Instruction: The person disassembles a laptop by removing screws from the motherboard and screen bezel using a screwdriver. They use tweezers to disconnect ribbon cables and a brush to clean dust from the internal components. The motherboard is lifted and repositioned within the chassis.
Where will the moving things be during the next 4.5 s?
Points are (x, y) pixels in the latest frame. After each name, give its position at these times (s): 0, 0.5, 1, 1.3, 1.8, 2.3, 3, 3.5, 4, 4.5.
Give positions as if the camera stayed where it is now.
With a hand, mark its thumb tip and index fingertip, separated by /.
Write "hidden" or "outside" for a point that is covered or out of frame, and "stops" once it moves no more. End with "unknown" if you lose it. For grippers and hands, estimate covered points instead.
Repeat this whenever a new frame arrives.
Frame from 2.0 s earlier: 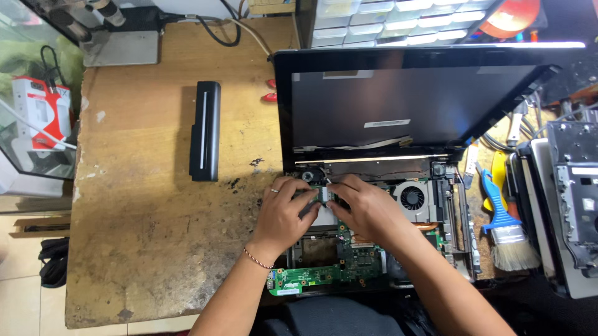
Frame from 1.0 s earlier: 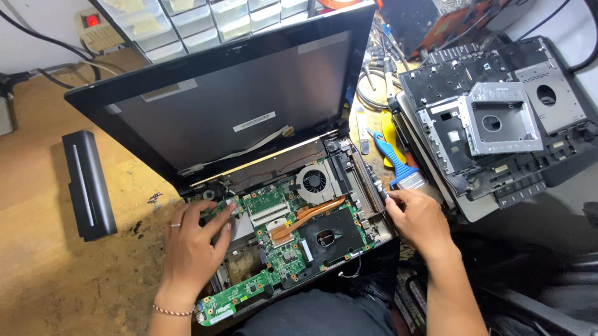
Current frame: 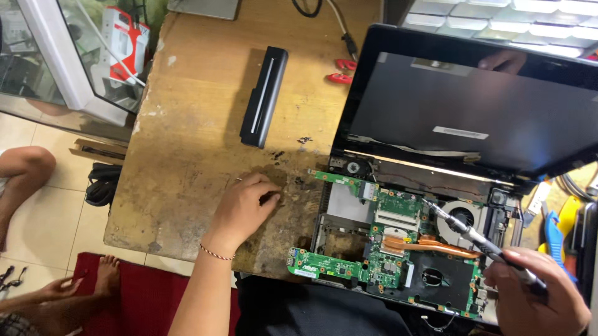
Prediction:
tape-wrapped precision screwdriver: (484, 245) (475, 244) (469, 245) (442, 250) (419, 257) stops
left hand: (276, 196)/(278, 190) (284, 208)/(282, 207) (286, 205)/(286, 205) (323, 216)/(323, 212) (349, 236)/(335, 228) (350, 237)/(336, 230) (352, 240)/(339, 235) (353, 239)/(351, 231) stops
right hand: (501, 259)/(507, 253) (488, 258)/(496, 255) (470, 261)/(491, 255) (443, 263)/(467, 259) (428, 270)/(447, 265) (425, 268)/(444, 265) (425, 268)/(444, 265) stops

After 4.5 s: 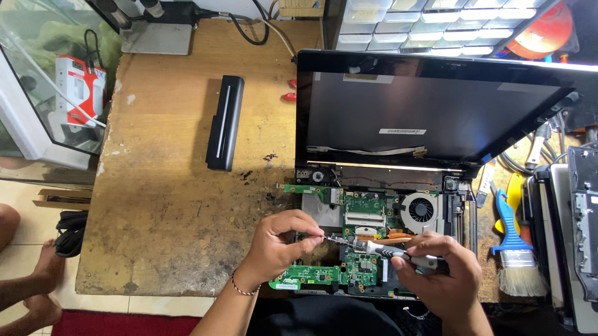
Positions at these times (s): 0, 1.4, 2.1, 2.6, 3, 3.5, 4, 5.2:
tape-wrapped precision screwdriver: (385, 250) (401, 197) (379, 185) (367, 187) (360, 185) (350, 182) hidden (355, 181)
left hand: (321, 241)/(322, 237) (335, 194)/(323, 226) (313, 222)/(336, 199) (316, 219)/(336, 197) (318, 218)/(326, 205) (314, 217)/(318, 207) (321, 215)/(324, 209) (323, 220)/(326, 214)
right hand: (395, 261)/(413, 256) (395, 200)/(404, 194) (381, 187)/(383, 179) (364, 187)/(379, 183) (358, 194)/(367, 170) (355, 185)/(365, 166) (355, 181)/(372, 169) (359, 196)/(357, 154)

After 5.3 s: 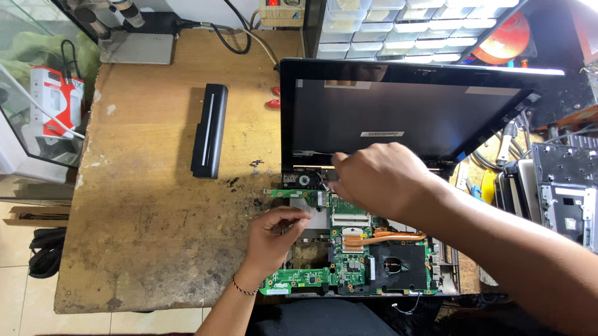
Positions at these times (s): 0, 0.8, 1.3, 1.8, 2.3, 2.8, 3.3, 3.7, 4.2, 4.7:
tape-wrapped precision screwdriver: (337, 182) (368, 197) (381, 237) (384, 241) (383, 238) (363, 205) (357, 202) hidden hidden hidden
left hand: (304, 221)/(307, 215) (309, 226)/(304, 216) (316, 238)/(308, 229) (319, 242)/(316, 233) (325, 247)/(325, 227) (311, 224)/(320, 207) (315, 224)/(321, 207) (332, 227)/(323, 176) (325, 208)/(317, 147) (336, 204)/(323, 150)
right hand: (344, 182)/(347, 162) (365, 204)/(367, 191) (385, 241)/(399, 233) (387, 246)/(401, 237) (385, 248)/(396, 238) (363, 210)/(366, 205) (356, 208)/(359, 202) (329, 204)/(342, 195) (339, 199)/(341, 180) (328, 191)/(337, 172)

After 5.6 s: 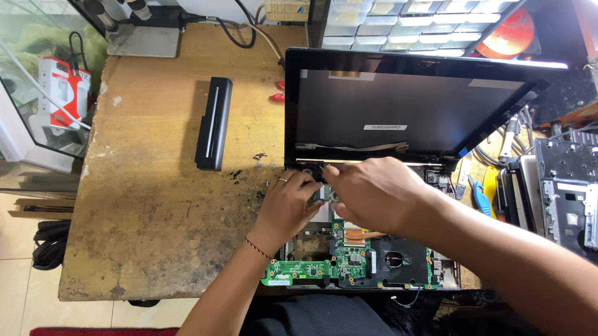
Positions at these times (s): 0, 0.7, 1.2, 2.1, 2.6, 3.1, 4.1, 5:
tape-wrapped precision screwdriver: (333, 194) (362, 197) (286, 214) (218, 231) (225, 228) stops
blue-handled paintbrush: (483, 201) (483, 201) (483, 201) (483, 201) (483, 201) (483, 201) (483, 201) (320, 283)
left hand: (320, 203)/(319, 186) (316, 202)/(313, 180) (287, 222)/(298, 216) (229, 225)/(214, 235) (230, 225)/(210, 213) (307, 234)/(304, 203) (303, 231)/(291, 184) (276, 286)/(280, 254)
right hand: (340, 202)/(337, 178) (368, 206)/(371, 194) (318, 266)/(324, 239) (395, 229)/(427, 205) (410, 220)/(440, 205) (414, 233)/(442, 219) (454, 235)/(473, 215) (319, 293)/(321, 282)

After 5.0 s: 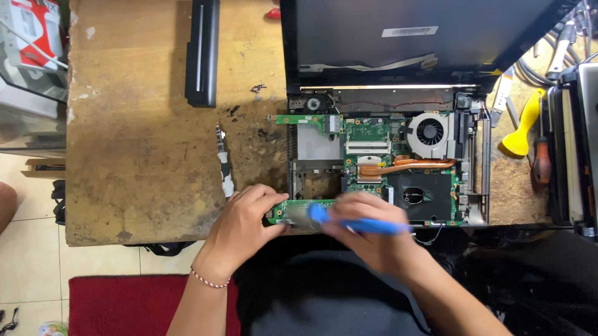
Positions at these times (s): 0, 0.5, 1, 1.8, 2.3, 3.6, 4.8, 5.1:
blue-handled paintbrush: (327, 217) (403, 167) (382, 204) (393, 116) (405, 170) (549, 154) stops
metal tweezers: (512, 112) (512, 112) (512, 112) (512, 112) (512, 112) (520, 112) (527, 104) (529, 101)
left hand: (283, 228)/(286, 195) (292, 231)/(288, 187) (332, 227)/(336, 172) (333, 222)/(338, 187) (335, 222)/(332, 197) (326, 210)/(328, 177) (353, 205)/(359, 177) (351, 207)/(359, 179)
right hand: (327, 230)/(330, 219) (397, 177)/(405, 181) (380, 216)/(385, 214) (385, 136)/(387, 130) (401, 202)/(405, 202) (513, 126)/(519, 123) (502, 127)/(513, 134) (522, 127)/(525, 133)

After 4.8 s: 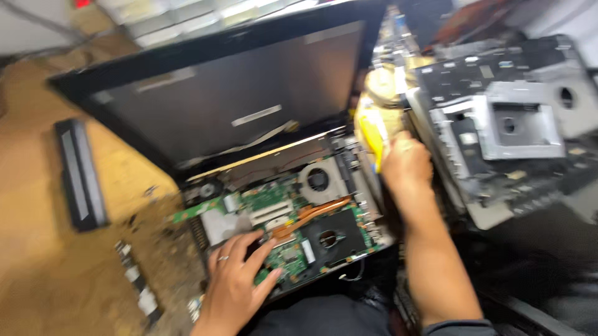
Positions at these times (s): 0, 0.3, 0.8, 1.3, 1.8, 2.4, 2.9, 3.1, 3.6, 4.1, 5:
metal tweezers: (385, 134) (384, 133) (309, 207) (287, 194) (279, 195) (280, 214) (286, 220) (293, 222) (294, 234) (294, 245) (295, 222)
left hand: (278, 271)/(274, 243) (275, 276)/(273, 247) (283, 247)/(272, 220) (277, 226)/(281, 224) (279, 236)/(274, 239) (278, 245)/(276, 244) (280, 249)/(279, 246) (290, 242)/(278, 247) (285, 254)/(275, 255) (274, 256)/(266, 251) (272, 240)/(267, 221)
right hand: (388, 145)/(399, 147) (392, 151)/(399, 153) (316, 221)/(311, 213) (299, 203)/(297, 204) (282, 225)/(287, 219) (285, 243)/(288, 240) (288, 243)/(293, 241) (293, 246)/(290, 242) (293, 253)/(292, 245) (281, 257)/(281, 248) (282, 218)/(289, 216)

